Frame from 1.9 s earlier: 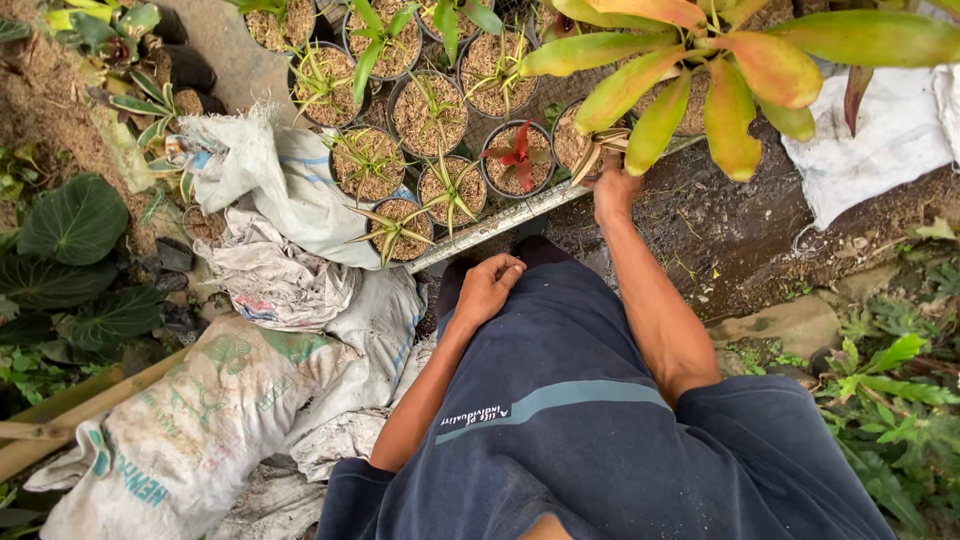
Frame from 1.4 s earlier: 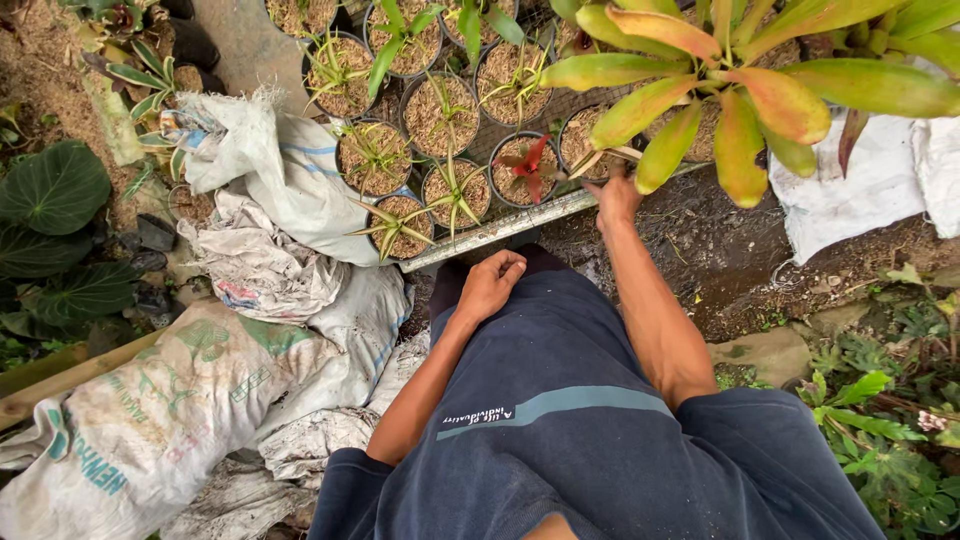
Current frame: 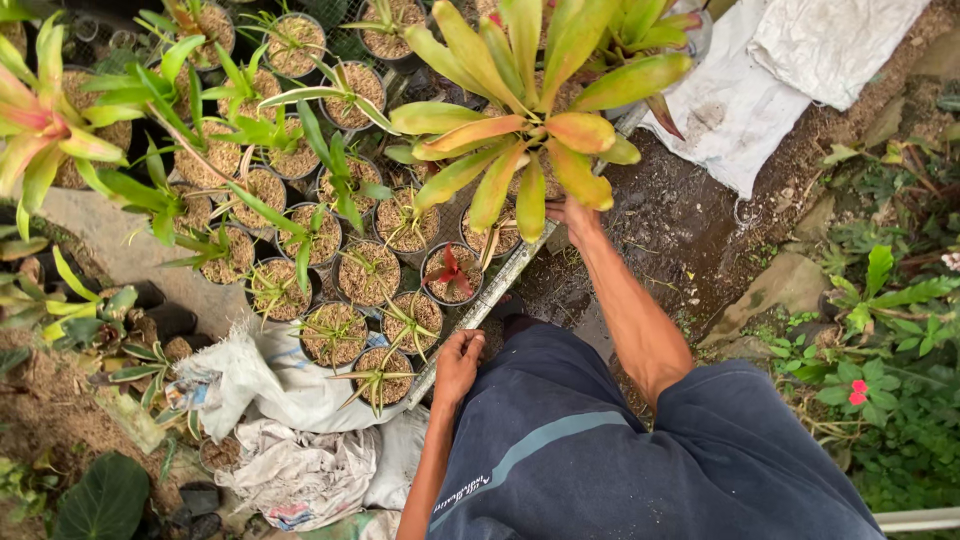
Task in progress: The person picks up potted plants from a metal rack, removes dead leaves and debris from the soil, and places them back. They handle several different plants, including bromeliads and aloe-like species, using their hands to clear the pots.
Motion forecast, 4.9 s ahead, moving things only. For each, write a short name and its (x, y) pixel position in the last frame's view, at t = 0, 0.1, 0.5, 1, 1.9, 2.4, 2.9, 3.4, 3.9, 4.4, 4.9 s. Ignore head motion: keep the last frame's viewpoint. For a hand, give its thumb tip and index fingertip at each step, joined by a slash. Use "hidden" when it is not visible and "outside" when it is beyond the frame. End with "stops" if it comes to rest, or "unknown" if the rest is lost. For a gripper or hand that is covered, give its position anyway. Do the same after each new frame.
black pot with green and maroon bromeliad: hidden hidden hidden hidden (418, 210) (416, 204) (342, 187) (413, 405) (360, 499) (319, 518) outside
left hand: (480, 336)/(483, 335) (481, 335)/(485, 334) (483, 332)/(486, 331) (482, 332)/(483, 329) (404, 160)/(406, 162) (418, 153)/(413, 155) (303, 188)/(303, 193) (349, 416)/(353, 403) (291, 523)/(302, 499) outside/(308, 532) outside
right hand: (568, 176)/(567, 172) (562, 172)/(558, 169) (556, 166)/(560, 159) (568, 179)/(560, 175) (604, 268)/(600, 275) (596, 278)/(592, 284) (564, 291)/(561, 294) (454, 354)/(449, 359) (385, 462)/(379, 453) (345, 507)/(315, 481) (286, 536)/(270, 521)

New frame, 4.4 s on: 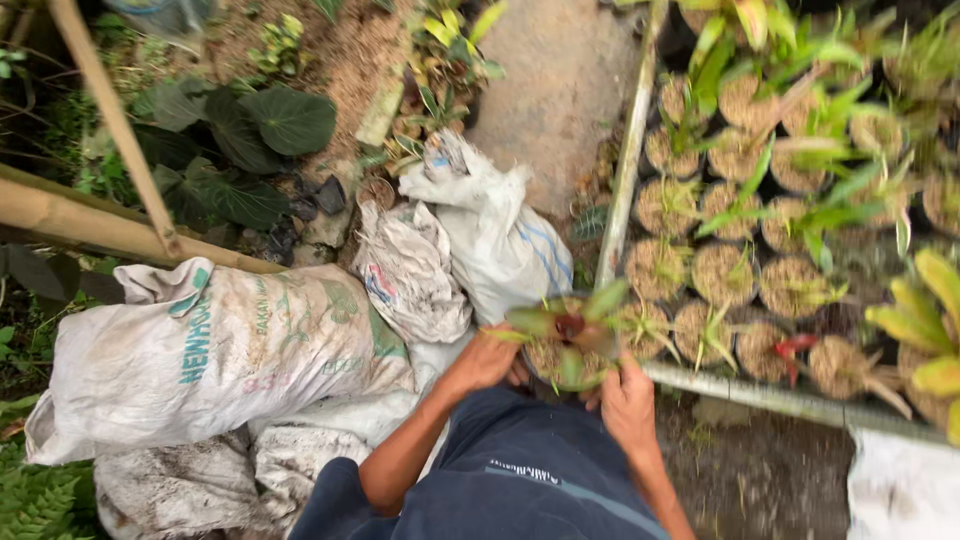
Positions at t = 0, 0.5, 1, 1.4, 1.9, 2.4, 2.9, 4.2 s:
left hand: (519, 331)/(528, 335) (523, 318)/(544, 311) (522, 334)/(543, 306) (518, 331)/(541, 310) (520, 334)/(542, 316) (517, 336)/(535, 315) (520, 340)/(537, 320) (545, 323)/(561, 327)
right hand: (610, 367)/(610, 326) (620, 336)/(628, 315) (618, 345)/(621, 327) (617, 347)/(617, 332) (611, 357)/(616, 336) (591, 359)/(599, 345) (597, 366)/(598, 345) (629, 388)/(644, 371)

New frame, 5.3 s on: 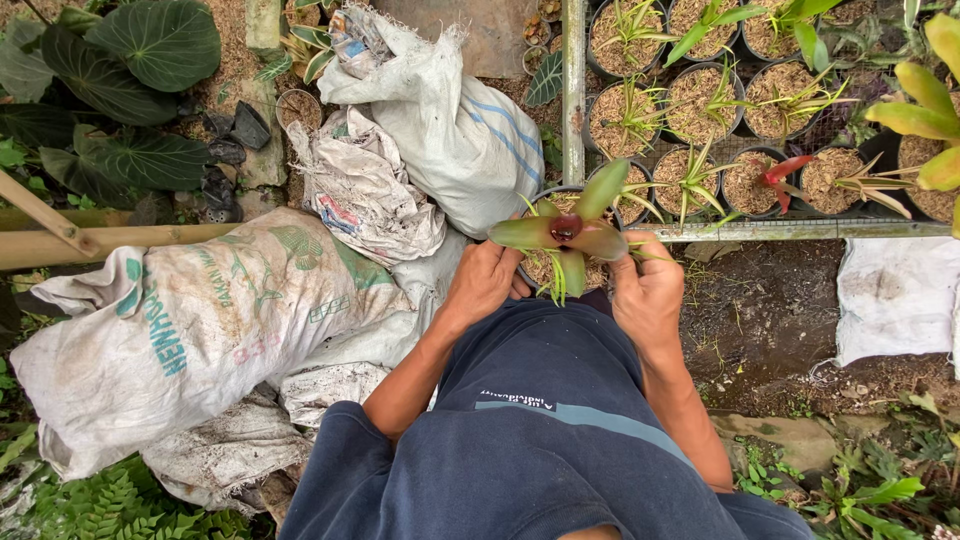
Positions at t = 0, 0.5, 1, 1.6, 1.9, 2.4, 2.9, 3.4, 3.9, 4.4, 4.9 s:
black pot with green and maroon bromeliad: (566, 240) (558, 235) (566, 234) (561, 240) (561, 235) (556, 222) (538, 226) (548, 224) (561, 211) stops
thin green grass weed: (642, 255) (676, 244) (660, 305) (649, 328) (755, 326) hidden hidden hidden hidden hidden hidden
thin green grass weed: hidden hidden hidden hidden hidden hidden (539, 263) (539, 263) (546, 257) (570, 256) (583, 254)
left hand: (517, 244)/(521, 216) (513, 234)/(528, 233) (518, 232)/(536, 229) (512, 239)/(532, 226) (509, 236)/(528, 230) (505, 228)/(519, 238) (492, 232)/(512, 221) (502, 225)/(519, 224) (513, 220)/(526, 222) stops
right hand: (610, 248)/(607, 245) (646, 236)/(643, 232) (616, 276)/(627, 249) (619, 246)/(622, 238) (685, 264)/(682, 255) (751, 301)/(751, 294) (594, 246)/(599, 234) (610, 233)/(609, 228) (563, 257)/(561, 248) (590, 247)/(586, 241) (598, 251)/(599, 245)

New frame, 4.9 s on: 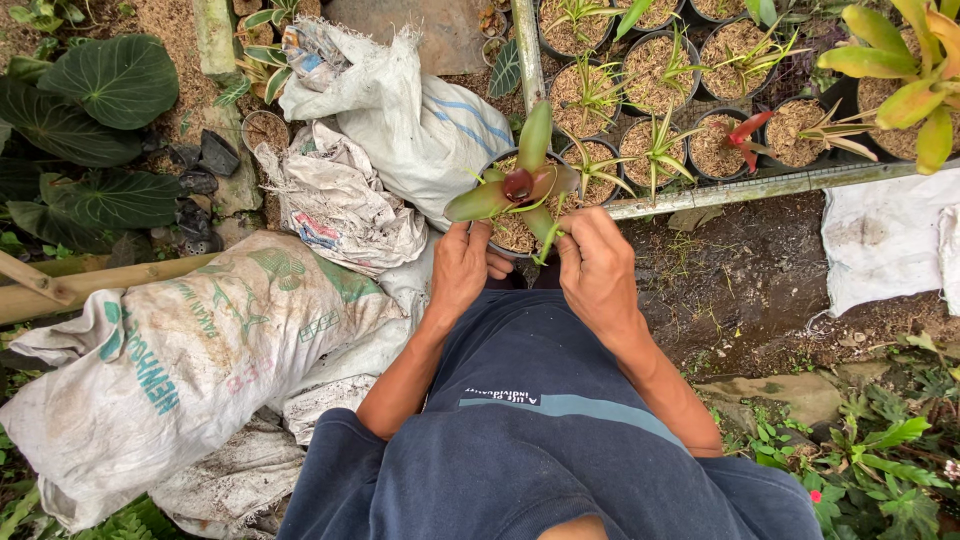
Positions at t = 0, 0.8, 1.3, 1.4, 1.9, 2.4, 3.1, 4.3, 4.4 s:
black pot with green and maroon bromeliad: (523, 201) (536, 199) (561, 193) (563, 193) (557, 195) (553, 196) (571, 200) (572, 191) (570, 188)
thin green grass weed: (549, 237) (676, 220) hidden hidden hidden hidden hidden hidden hidden
thin green grass weed: hidden hidden (590, 234) (590, 234) (573, 208) (755, 253) hidden hidden hidden
left hand: (484, 216)/(495, 216) (491, 214)/(502, 215) (516, 208)/(522, 203) (519, 208)/(526, 205) (518, 222)/(509, 190) (513, 214)/(512, 190) (530, 217)/(525, 186) (535, 215)/(515, 179) (535, 215)/(513, 179)
right hand: (563, 233)/(563, 227) (671, 222)/(664, 220) (625, 271)/(635, 255) (579, 266)/(598, 245) (570, 242)/(573, 234) (701, 255)/(696, 255) (577, 258)/(609, 201) (671, 244)/(675, 243) (710, 255)/(713, 254)

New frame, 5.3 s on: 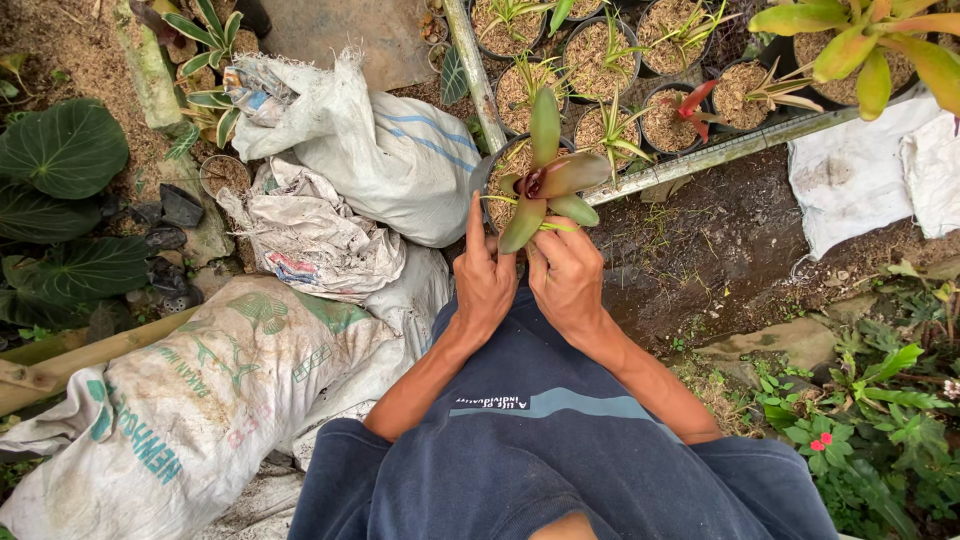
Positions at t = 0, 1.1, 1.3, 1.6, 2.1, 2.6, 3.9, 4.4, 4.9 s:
black pot with green and maroon bromeliad: (531, 189) (531, 189) (535, 189) (537, 189) (548, 198) (549, 200) (545, 208) (569, 211) (564, 216)
left hand: (510, 241)/(469, 192) (504, 230)/(477, 195) (507, 229)/(484, 195) (504, 223)/(492, 194) (512, 230)/(494, 196) (522, 248)/(492, 203) (516, 240)/(495, 209) (540, 254)/(516, 210) (542, 261)/(511, 217)
right hand: (527, 237)/(527, 224) (542, 239)/(546, 229) (537, 246)/(540, 235) (554, 251)/(557, 249) (632, 260)/(632, 251) (536, 239)/(537, 228) (651, 271)/(654, 266) (564, 245)/(571, 235) (556, 251)/(561, 248)

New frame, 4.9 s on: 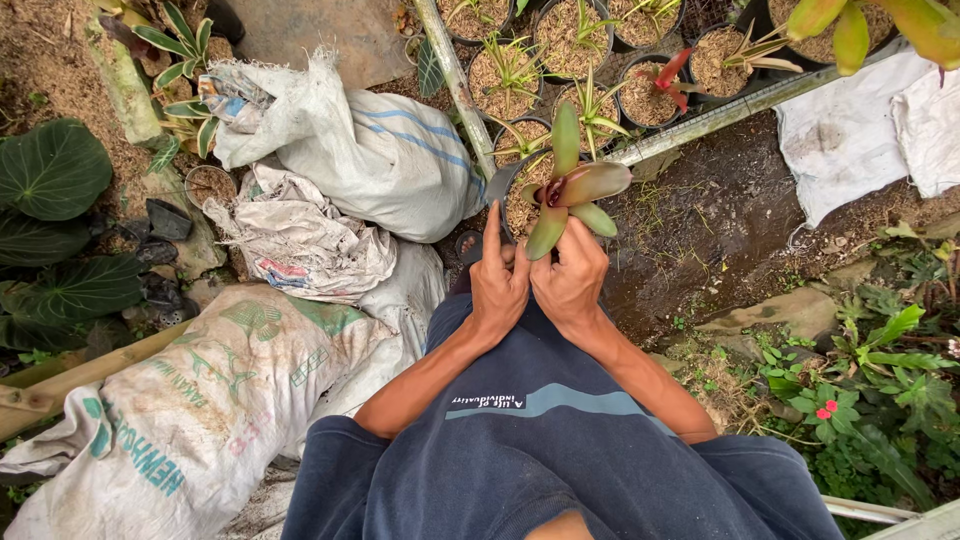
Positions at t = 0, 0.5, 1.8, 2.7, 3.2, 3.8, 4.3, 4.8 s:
black pot with green and maroon bromeliad: (543, 198) (542, 202) (548, 270) (636, 219) (653, 205) stops
left hand: (524, 245)/(489, 203) (526, 248)/(487, 204) (499, 260)/(518, 223) (602, 203)/(611, 172) (618, 189)/(626, 159) (615, 191)/(627, 158) (617, 186)/(627, 159) (628, 178)/(627, 169)
right hand: (534, 233)/(538, 229) (547, 246)/(554, 244) (598, 267)/(570, 245) (666, 204)/(672, 182) (697, 171)/(713, 163) (679, 177)/(680, 148) (679, 181)/(680, 162) (688, 185)/(678, 159)

